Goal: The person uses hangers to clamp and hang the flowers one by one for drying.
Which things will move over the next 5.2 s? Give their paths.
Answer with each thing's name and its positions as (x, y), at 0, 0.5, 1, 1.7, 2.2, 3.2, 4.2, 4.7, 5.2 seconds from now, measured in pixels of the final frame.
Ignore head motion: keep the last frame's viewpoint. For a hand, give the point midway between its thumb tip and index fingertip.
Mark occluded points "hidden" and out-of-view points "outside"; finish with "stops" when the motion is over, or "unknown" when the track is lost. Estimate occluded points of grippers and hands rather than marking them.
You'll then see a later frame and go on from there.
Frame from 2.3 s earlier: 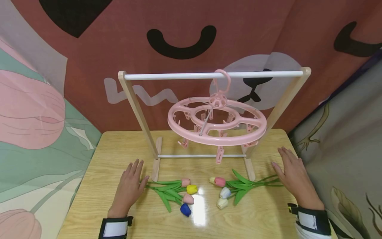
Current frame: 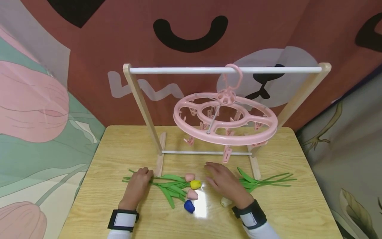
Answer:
pink tulip: (164, 177) (165, 173) (169, 168) (176, 162) (173, 157) (168, 156) (170, 152) (174, 150) (179, 144)
left hand: (150, 177) (155, 174) (161, 169) (162, 166) (176, 163) (178, 158) (178, 156) (181, 153) (186, 147)
right hand: (207, 173) (194, 171) (195, 171) (202, 170) (199, 168) (195, 157) (190, 138) (191, 138) (194, 138)

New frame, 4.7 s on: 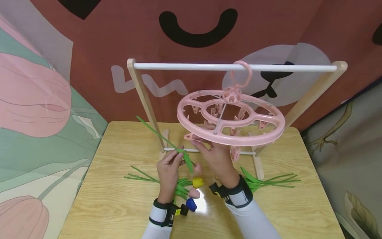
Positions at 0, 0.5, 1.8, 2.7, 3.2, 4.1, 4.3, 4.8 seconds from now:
pink tulip: (177, 149) (182, 142) (183, 141) (187, 139) stops
pink tulip: (178, 188) (178, 188) (178, 188) (178, 188) (178, 188) (178, 188) (178, 188) (155, 188)
left hand: (184, 152) (190, 146) (195, 145) (178, 149) (164, 165) (155, 178) (153, 179) (152, 180)
right hand: (195, 137) (199, 137) (197, 140) (206, 149) (197, 163) (191, 174) (193, 175) (196, 176)

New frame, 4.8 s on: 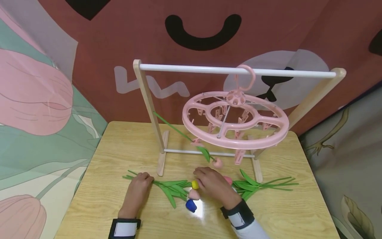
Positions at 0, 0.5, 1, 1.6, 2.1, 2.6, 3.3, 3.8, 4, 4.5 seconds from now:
pink tulip: (167, 185) (167, 179) (173, 175) (180, 167) (182, 163) (187, 162) (187, 162) (197, 163) (199, 162) (205, 159)
left hand: (151, 181) (157, 179) (161, 174) (168, 168) (185, 169) (195, 168) (199, 171) (205, 174) (206, 174) (212, 170)
right hand: (196, 177) (192, 179) (196, 180) (202, 181) (205, 180) (205, 180) (233, 168) (240, 151) (239, 148) (234, 151)

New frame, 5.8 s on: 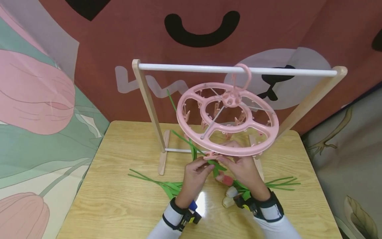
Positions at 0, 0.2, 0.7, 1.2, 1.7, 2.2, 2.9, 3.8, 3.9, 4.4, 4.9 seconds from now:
blue tulip: (164, 186) (164, 186) (164, 186) (164, 186) (164, 186) (164, 186) (164, 186) (160, 184) (160, 183) (159, 176) (167, 174)
left hand: (217, 163) (217, 162) (211, 161) (199, 161) (181, 164) (166, 169) (152, 180) (151, 180) (151, 179) (154, 175) (160, 173)
right hand: (219, 153) (218, 153) (223, 155) (224, 167) (211, 172) (195, 173) (189, 175) (187, 177) (187, 178) (189, 180) (196, 180)

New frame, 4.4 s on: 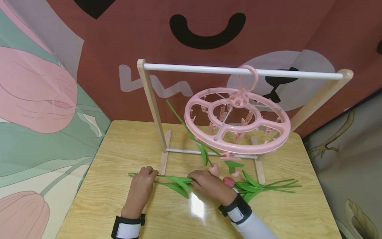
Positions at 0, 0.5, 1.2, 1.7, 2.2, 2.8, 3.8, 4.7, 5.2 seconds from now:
blue tulip: (169, 177) (176, 175) (182, 159) (185, 161) (185, 163) (187, 167) (206, 170) (211, 166) (210, 164)
round pink clip hanger: (237, 118) (237, 118) (237, 118) (237, 118) (237, 118) (237, 118) (234, 118) (222, 118) (218, 118)
left hand: (155, 175) (162, 174) (193, 168) (199, 167) (200, 169) (205, 174) (218, 177) (222, 173) (222, 171)
right hand: (190, 181) (198, 181) (208, 175) (210, 177) (223, 176) (267, 157) (261, 152) (237, 166) (229, 165)

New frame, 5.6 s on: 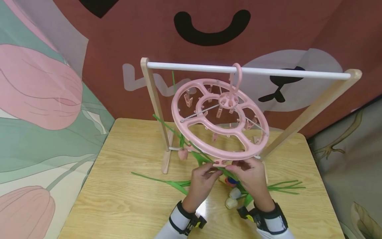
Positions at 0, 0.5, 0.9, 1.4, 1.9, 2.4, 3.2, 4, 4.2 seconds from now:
blue tulip: (211, 161) (211, 160) (211, 160) (232, 163) stops
left hand: (225, 169) (225, 167) (221, 168) (207, 170) (190, 174) (161, 176) (153, 180) (158, 182) (159, 180)
right hand: (229, 160) (228, 161) (232, 164) (240, 166) (228, 178) (212, 180) (195, 180) (191, 180) (194, 181)

